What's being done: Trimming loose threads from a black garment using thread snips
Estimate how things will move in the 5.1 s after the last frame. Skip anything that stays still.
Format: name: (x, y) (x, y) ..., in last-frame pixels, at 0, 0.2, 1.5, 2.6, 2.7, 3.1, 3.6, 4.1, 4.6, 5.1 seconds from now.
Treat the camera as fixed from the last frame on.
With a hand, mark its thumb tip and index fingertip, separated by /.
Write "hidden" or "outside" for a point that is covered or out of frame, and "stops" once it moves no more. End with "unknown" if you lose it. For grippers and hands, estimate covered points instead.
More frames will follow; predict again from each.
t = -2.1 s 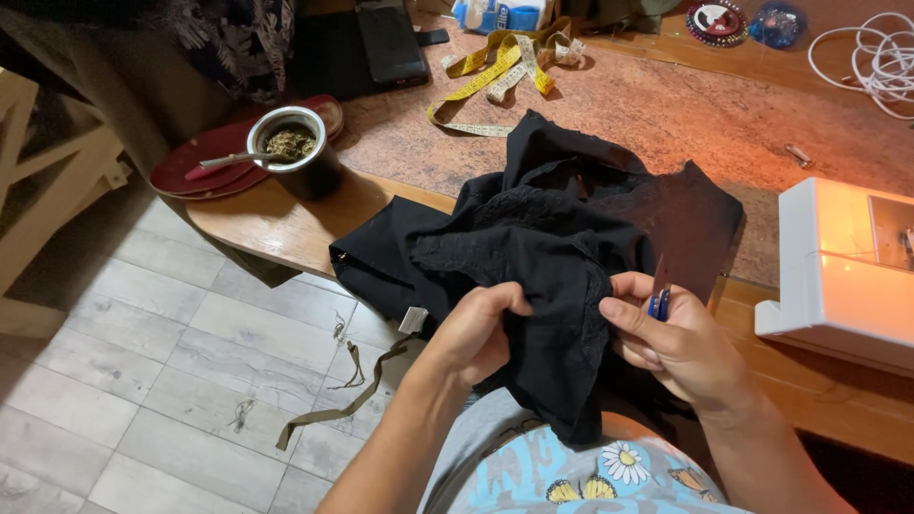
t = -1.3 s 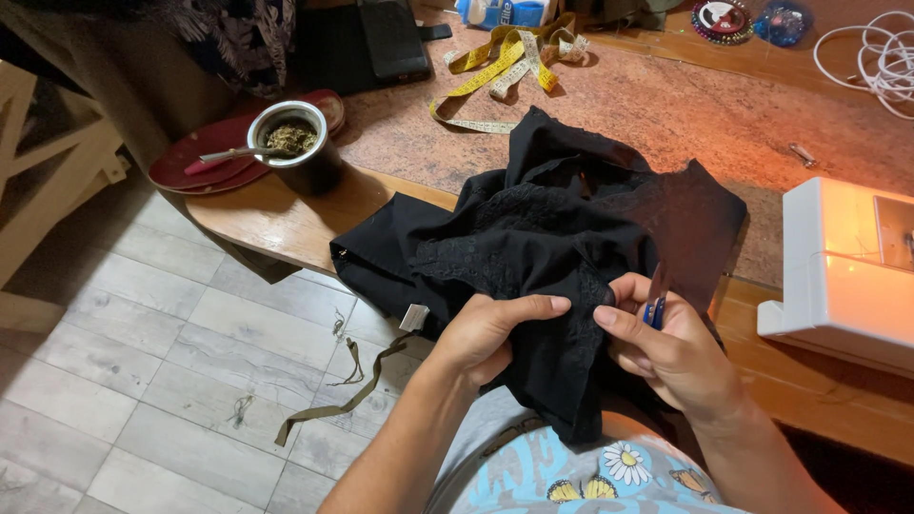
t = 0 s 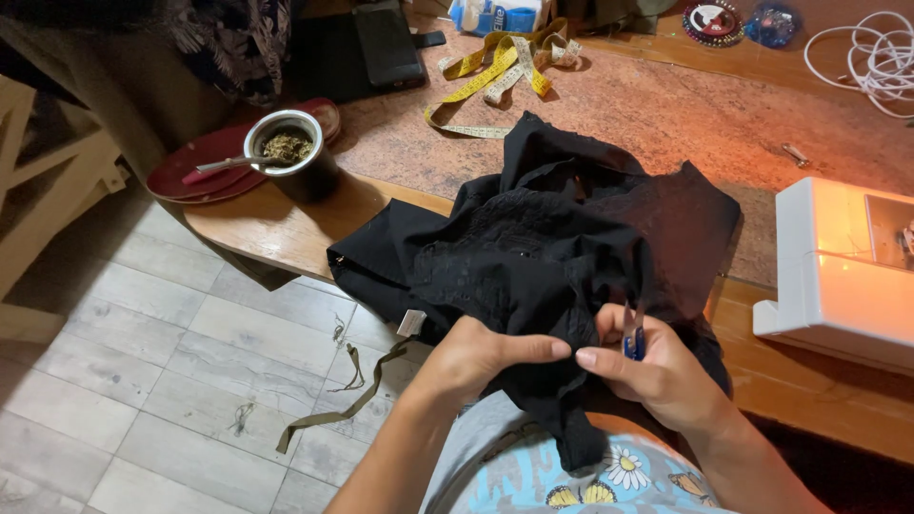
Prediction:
black lace-trimmed garment: (546, 268) (545, 270) (565, 255) (549, 211) (567, 228) (564, 239) (564, 238) stops
blue thread snips: (633, 334) (633, 338) hidden hidden outside (642, 193) (725, 222) (592, 253) (644, 251) (639, 241)
left hand: (565, 349)/(565, 319) (569, 366)/(563, 320) (458, 371)/(477, 276) (384, 317)/(407, 274) (448, 339)/(463, 294) (436, 294)/(461, 278) (390, 339)/(377, 328) (561, 294)/(545, 297) (545, 275)/(532, 292) (546, 275)/(531, 278)
right hand: (582, 351)/(609, 352) (583, 352)/(609, 356) outside outside outside (642, 228)/(644, 191) (672, 230)/(683, 218) (574, 246)/(593, 230) (628, 229)/(630, 221) (626, 223)/(632, 205)

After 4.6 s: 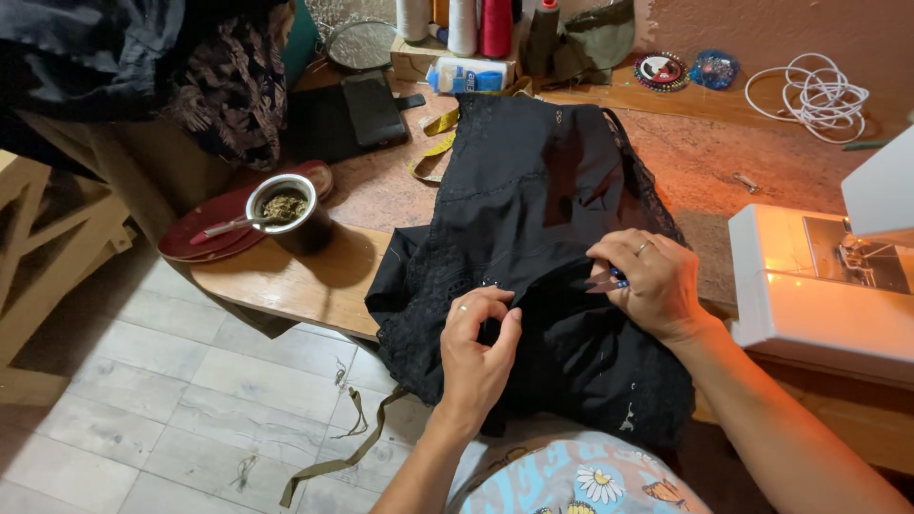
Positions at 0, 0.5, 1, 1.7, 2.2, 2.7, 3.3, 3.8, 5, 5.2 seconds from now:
blue thread snips: (607, 281) (603, 272) (648, 269) (626, 275) (613, 275) (575, 322) (609, 206) (636, 220) (622, 337) (622, 344)
left hand: (516, 309)/(506, 325) (519, 309)/(505, 312) (572, 246)/(573, 253) (558, 274)/(555, 274) (549, 300)/(545, 289) (404, 425)/(405, 408) (435, 272)/(433, 279) (459, 326)/(466, 299) (460, 327)/(456, 314) (463, 335)/(453, 327)
right hand: (592, 262)/(591, 255) (590, 257)/(592, 240) (619, 254)/(627, 239) (601, 259)/(605, 258) (603, 274)/(594, 262) (535, 325)/(533, 306) (561, 204)/(565, 196) (584, 226)/(586, 203) (570, 342)/(585, 334) (570, 354)/(583, 333)

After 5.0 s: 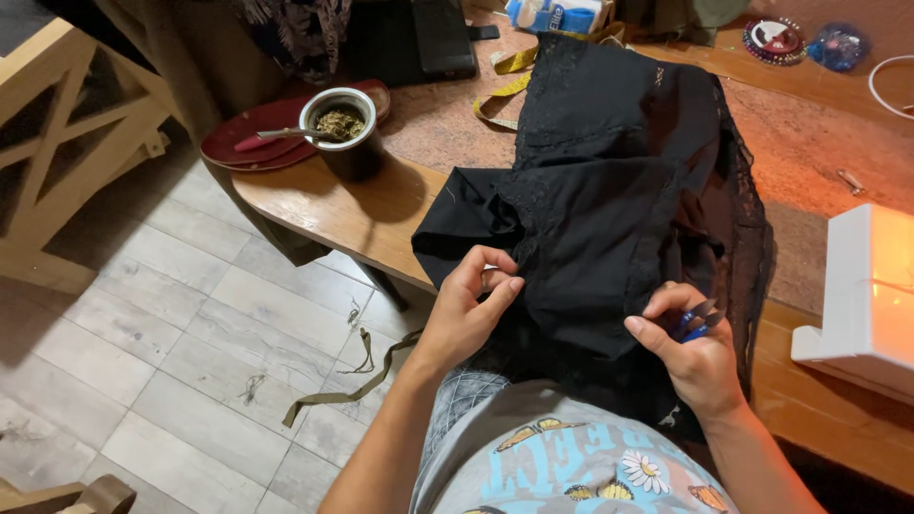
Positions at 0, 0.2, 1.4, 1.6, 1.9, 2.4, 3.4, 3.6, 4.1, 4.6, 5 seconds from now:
blue thread snips: (694, 323) (689, 331) (687, 339) (682, 339) (676, 339) (672, 339) (661, 346) stops
left hand: (514, 282)/(512, 269) (516, 292)/(507, 282) (531, 313)/(507, 297) (534, 316)/(508, 300) (534, 321)/(511, 305) (537, 327)/(514, 323) (544, 315)/(523, 302) (544, 310)/(529, 294) (532, 303)/(527, 306) stops
right hand: (632, 318)/(650, 313) (626, 332)/(645, 311) (638, 341)/(631, 319) (624, 341)/(629, 321) (621, 338)/(631, 324) (619, 336)/(629, 327) (618, 342)/(621, 332) (618, 344)/(621, 335) (619, 344)/(620, 335) (622, 344)/(625, 343) (622, 344)/(625, 343)

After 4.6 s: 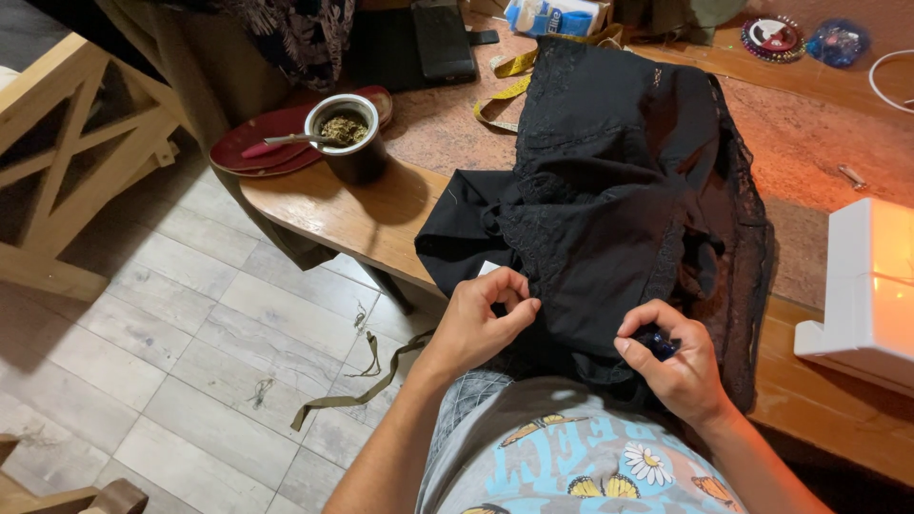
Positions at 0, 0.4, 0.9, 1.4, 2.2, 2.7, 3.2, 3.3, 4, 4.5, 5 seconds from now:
blue thread snips: (660, 344) (659, 343) (660, 343) (659, 343) (654, 356) (645, 378) stops
left hand: (536, 303)/(524, 306) (537, 305)/(525, 304) (538, 300)/(525, 307) (534, 295)/(522, 309) (536, 337)/(525, 324) (539, 334)/(544, 333) (542, 337)/(547, 335) (546, 335)/(537, 341) (536, 342)/(544, 328) stops
right hand: (622, 340)/(625, 338) (622, 339)/(626, 339) (623, 339)/(625, 338) (623, 339)/(625, 338) (608, 358)/(613, 346) (611, 360)/(609, 354) (606, 370)/(601, 361) stops

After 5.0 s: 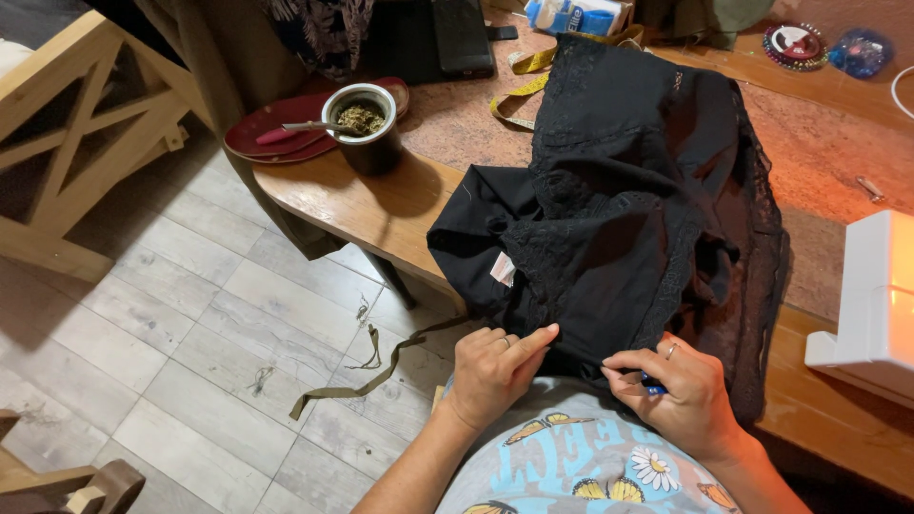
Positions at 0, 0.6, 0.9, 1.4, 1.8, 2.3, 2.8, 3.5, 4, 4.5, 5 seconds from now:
blue thread snips: (647, 383) (648, 383) (647, 383) (648, 381) (647, 381) (647, 381) (646, 380) (647, 379) (647, 379) (650, 380) (725, 362)
left hand: (544, 340)/(554, 327) (544, 341)/(553, 325) (544, 340)/(554, 326) (543, 340)/(553, 326) (543, 340)/(553, 325) (530, 339)/(541, 308) (524, 354)/(527, 335) (524, 327)/(530, 333) (529, 327)/(531, 336) (541, 326)/(537, 333) (485, 297)/(482, 302)
right hand: (610, 370)/(608, 365) (611, 370)/(609, 363) (610, 371)/(610, 363) (610, 369)/(609, 364) (611, 369)/(610, 363) (612, 368)/(610, 364) (612, 369)/(610, 364) (613, 366)/(609, 364) (612, 368)/(609, 363) (609, 370)/(611, 359) (678, 341)/(671, 342)

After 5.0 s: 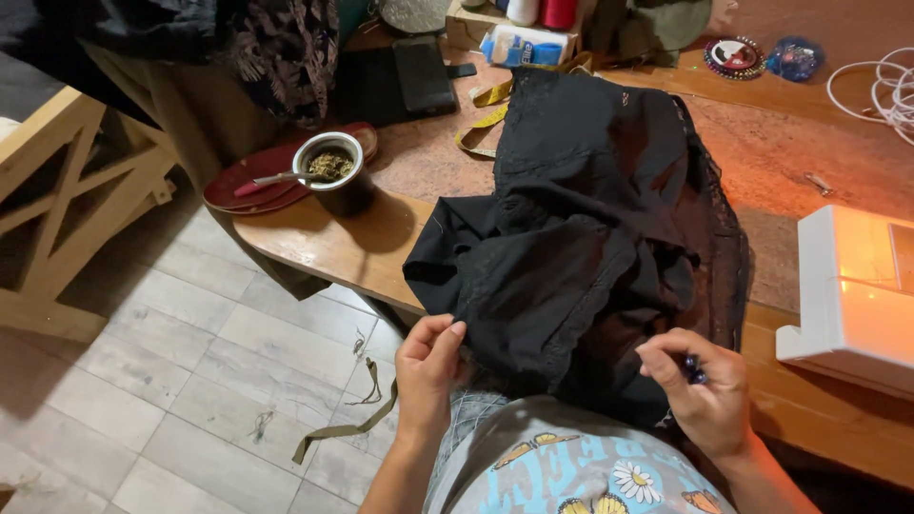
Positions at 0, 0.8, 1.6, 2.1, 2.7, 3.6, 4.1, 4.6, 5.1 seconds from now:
black lace-trimmed garment: (593, 250) (573, 257) (582, 250) (585, 253) (576, 254) (577, 253) (586, 243) (582, 239) (579, 249)
blue thread snips: (691, 368) (616, 117) (612, 269) (667, 220) (615, 112) (673, 224) (657, 327) (628, 327) (645, 336)
left hand: (461, 326)/(458, 330) (494, 353)/(466, 362) (484, 340)/(464, 348) (523, 331)/(512, 312) (508, 317)/(508, 322) (574, 357)/(552, 333) (580, 356)/(564, 332) (587, 374)/(553, 323) (542, 338)/(528, 337)
right hand: (645, 352)/(640, 353) (574, 104)/(582, 112) (574, 286)/(572, 290) (625, 239)/(633, 227) (589, 126)/(586, 127) (652, 227)/(634, 221) (613, 329)/(616, 318) (620, 331)/(601, 325) (619, 357)/(602, 324)

